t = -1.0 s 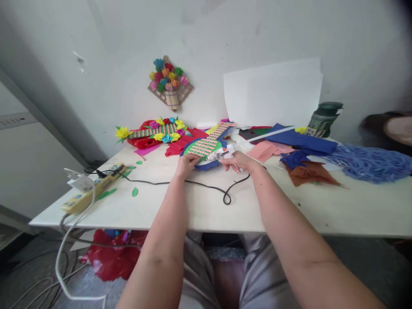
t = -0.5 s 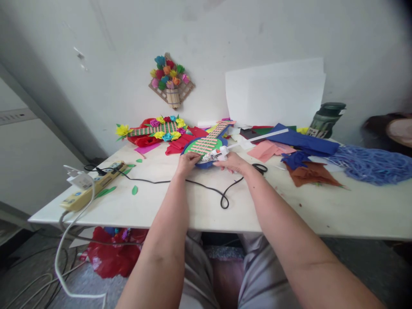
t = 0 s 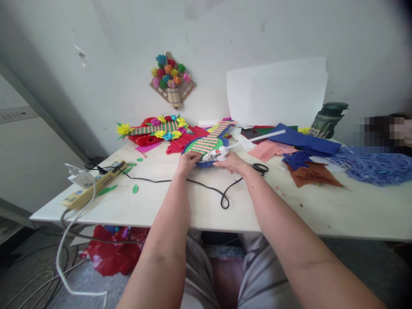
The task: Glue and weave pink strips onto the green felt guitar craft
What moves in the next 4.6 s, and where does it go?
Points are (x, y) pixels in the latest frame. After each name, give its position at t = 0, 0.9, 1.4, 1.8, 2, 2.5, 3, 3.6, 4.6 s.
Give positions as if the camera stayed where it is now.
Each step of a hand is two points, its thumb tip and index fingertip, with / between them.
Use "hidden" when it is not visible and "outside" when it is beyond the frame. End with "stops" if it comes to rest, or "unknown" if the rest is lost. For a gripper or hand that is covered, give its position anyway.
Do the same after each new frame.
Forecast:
white hot glue gun: (218, 154) (223, 152) (219, 154) (219, 154) (220, 153) (218, 154) (226, 151) (227, 150) (232, 149)
right hand: (214, 164)/(218, 163) (220, 162)/(229, 162) (215, 162)/(220, 163) (215, 162)/(222, 163) (217, 161)/(225, 163) (213, 162)/(219, 163) (221, 159)/(228, 161) (222, 158)/(230, 160) (228, 158)/(236, 159)

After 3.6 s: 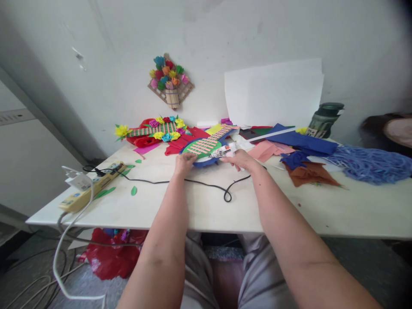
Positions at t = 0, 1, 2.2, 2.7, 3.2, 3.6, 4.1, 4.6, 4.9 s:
white hot glue gun: (225, 151) (231, 150) (224, 160) (223, 158) (222, 156) (222, 156) (222, 155) (218, 161) (215, 162)
right hand: (221, 159)/(228, 161) (226, 158)/(235, 159) (224, 173)/(226, 172) (222, 169)/(220, 163) (221, 166)/(219, 161) (220, 165)/(219, 161) (222, 164)/(224, 161) (220, 171)/(218, 167) (217, 171)/(217, 168)

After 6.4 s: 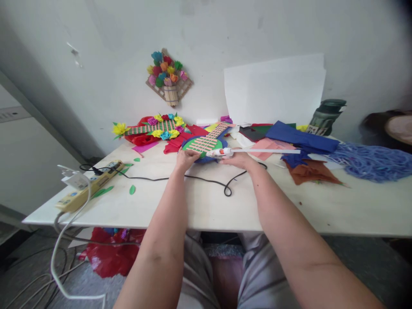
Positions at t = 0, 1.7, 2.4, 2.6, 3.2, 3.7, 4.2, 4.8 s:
white hot glue gun: (220, 153) (212, 159) (214, 158) stops
left hand: (200, 154)/(200, 157) (191, 157)/(193, 156) (196, 160)/(196, 159) stops

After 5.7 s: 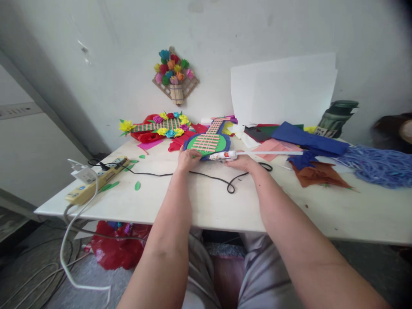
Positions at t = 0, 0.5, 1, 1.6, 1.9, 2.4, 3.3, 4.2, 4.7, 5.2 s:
white hot glue gun: (225, 155) (225, 154) (223, 156) (223, 156) (223, 156) (221, 156) (230, 149) (247, 138) (248, 139) (242, 141)
left hand: (200, 157)/(202, 157) (200, 156)/(202, 157) (200, 157)/(202, 157) (201, 157)/(203, 158) (200, 157)/(203, 158) (201, 157)/(203, 158) (203, 161)/(204, 161) (215, 159)/(217, 156) (211, 156)/(213, 152) (202, 154)/(202, 150)
right hand: (225, 163)/(224, 159) (226, 162)/(225, 157) (225, 164)/(223, 158) (224, 162)/(224, 157) (224, 163)/(222, 158) (223, 163)/(222, 158) (230, 158)/(230, 157) (231, 146)/(232, 148) (231, 147)/(233, 150) (232, 151)/(236, 148)

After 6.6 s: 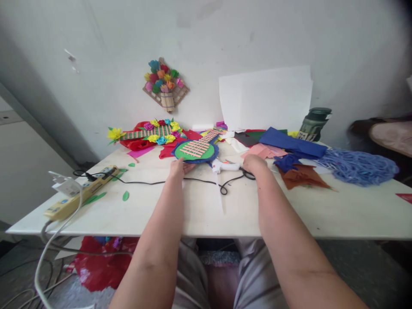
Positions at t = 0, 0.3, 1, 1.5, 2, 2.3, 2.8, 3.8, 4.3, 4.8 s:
black-handled scissors: (248, 173) (248, 173) (226, 154) (202, 165) (199, 167) (198, 167) (200, 168) (199, 167) (200, 167) (202, 164)
right hand: (244, 167)/(245, 163) (244, 168)/(243, 166) (232, 155)/(228, 152) (213, 164)/(209, 163) stops

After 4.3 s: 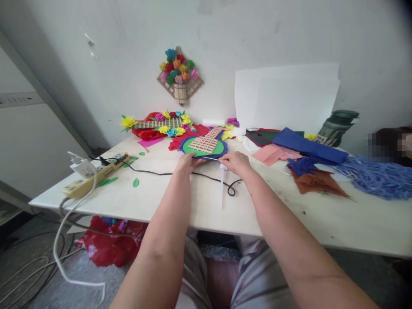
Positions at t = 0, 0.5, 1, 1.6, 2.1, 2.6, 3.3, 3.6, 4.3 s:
black-handled scissors: (218, 160) (218, 158) (219, 157) (229, 156) (217, 159) stops
right hand: (221, 160)/(219, 160) (222, 158)/(220, 158) (223, 158)/(221, 158) (232, 158)/(229, 157) (221, 160)/(218, 159) stops

